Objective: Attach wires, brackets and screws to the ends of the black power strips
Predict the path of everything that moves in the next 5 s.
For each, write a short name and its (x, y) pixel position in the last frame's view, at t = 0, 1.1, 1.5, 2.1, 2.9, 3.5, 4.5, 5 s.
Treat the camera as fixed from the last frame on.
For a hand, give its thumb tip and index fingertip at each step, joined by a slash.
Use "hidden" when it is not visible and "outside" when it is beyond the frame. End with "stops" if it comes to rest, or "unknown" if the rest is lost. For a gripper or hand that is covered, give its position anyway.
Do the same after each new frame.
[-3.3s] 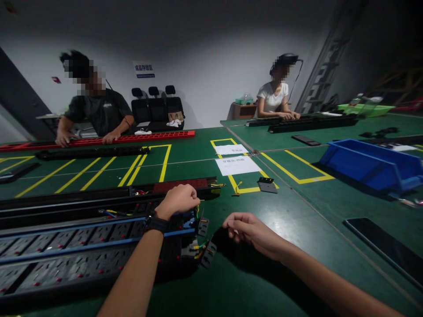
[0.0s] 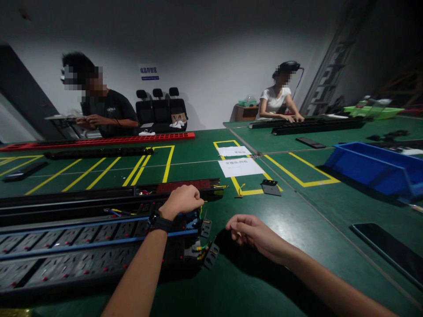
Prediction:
black metal mounting bracket: (270, 188) (270, 188) (270, 188) (268, 186) (268, 189) (266, 190) (265, 194) (261, 203)
black metal mounting bracket: (270, 185) (270, 185) (270, 185) (270, 185) (271, 183) (268, 185) (267, 193) (266, 197)
right hand: (228, 226)/(227, 231) (228, 226)/(227, 231) (228, 224)/(227, 230) (262, 199)/(262, 188) (270, 202)/(263, 202) (265, 196)/(264, 182) (263, 199)/(257, 185) (259, 199)/(261, 191)

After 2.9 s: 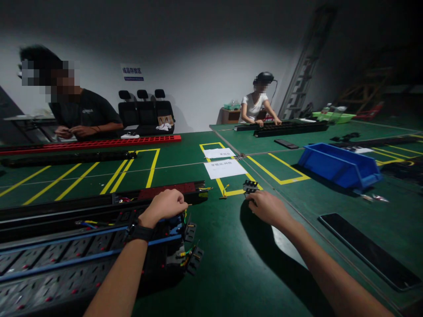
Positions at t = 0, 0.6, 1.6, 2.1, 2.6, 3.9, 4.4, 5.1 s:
black metal mounting bracket: (250, 189) (248, 190) (247, 195) (244, 203) (243, 203) (258, 198) stops
black metal mounting bracket: (251, 184) (248, 186) (248, 194) (247, 198) (248, 200) (261, 198) (258, 196) (258, 197)
left hand: (184, 205)/(180, 212) (184, 206)/(180, 211) (184, 206)/(180, 211) (184, 206)/(180, 211) (184, 206)/(180, 212) (190, 195)/(179, 211) stops
right hand: (252, 201)/(246, 202) (247, 196)/(247, 183) (246, 199)/(240, 186) (243, 200)/(244, 192) (245, 197)/(245, 197) (233, 204)/(228, 195) (257, 190)/(255, 188) (264, 189)/(260, 189)

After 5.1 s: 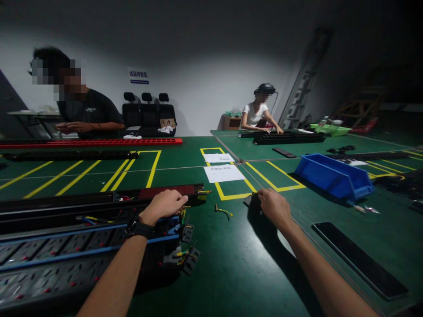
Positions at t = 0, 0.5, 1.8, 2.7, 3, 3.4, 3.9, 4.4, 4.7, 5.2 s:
black metal mounting bracket: (254, 201) (252, 194) (207, 236) (216, 224) (213, 222) (208, 227) (208, 220) (202, 220) (196, 212) (189, 213)
right hand: (261, 195)/(257, 195) (259, 190)/(255, 185) (218, 225)/(207, 226) (228, 230)/(221, 232) (223, 229)/(215, 230) (220, 226)/(215, 227) (217, 230)/(213, 230) (213, 233)/(206, 229) (209, 234)/(201, 222) (206, 230)/(193, 219)

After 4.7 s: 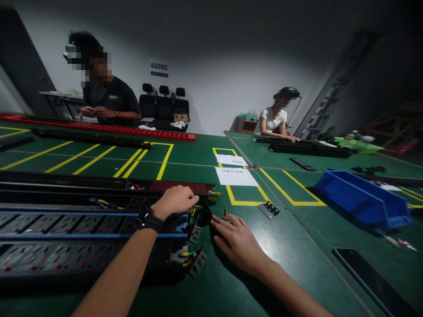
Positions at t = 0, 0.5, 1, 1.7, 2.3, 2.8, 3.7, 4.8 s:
black metal mounting bracket: (205, 212) (199, 211) stops
right hand: (216, 237)/(209, 223) (214, 232)/(201, 218) (214, 232)/(203, 220) (215, 234)/(200, 219) (216, 236)/(195, 220) (205, 235)/(195, 219) stops

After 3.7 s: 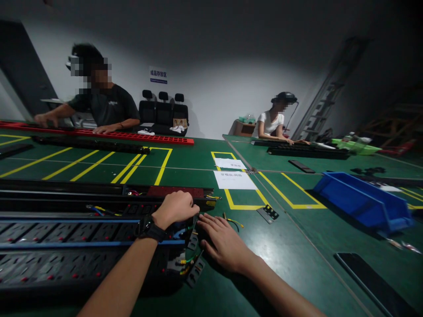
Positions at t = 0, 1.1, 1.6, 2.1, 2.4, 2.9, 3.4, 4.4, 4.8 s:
left hand: (194, 206)/(188, 213) (194, 206)/(188, 214) (195, 205)/(188, 213) (195, 205)/(188, 214) (195, 205)/(188, 214) (195, 205)/(188, 213) (194, 205)/(188, 213) (199, 201)/(187, 213) (200, 194)/(187, 207)
right hand: (202, 242)/(196, 223) (203, 242)/(195, 223) (204, 242)/(196, 223) (204, 242)/(195, 224) (203, 242)/(195, 224) (203, 241)/(196, 223) (204, 241)/(196, 223) (227, 222)/(223, 217) (226, 219)/(222, 222)

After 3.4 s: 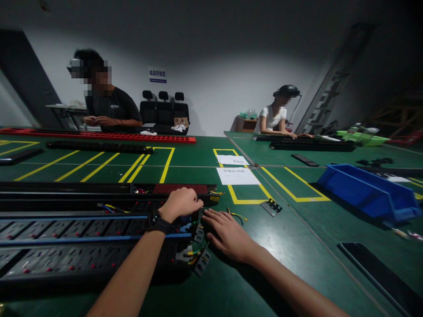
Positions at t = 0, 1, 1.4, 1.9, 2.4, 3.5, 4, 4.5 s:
left hand: (199, 201)/(193, 209) (203, 197)/(192, 209) (204, 190)/(192, 203) (194, 183)/(191, 188) (195, 190)/(190, 181) (192, 179)/(186, 186) (192, 178)/(186, 186) (189, 179)/(184, 187)
right hand: (209, 235)/(201, 218) (231, 216)/(227, 211) (230, 213)/(226, 216) (233, 209)/(231, 206) stops

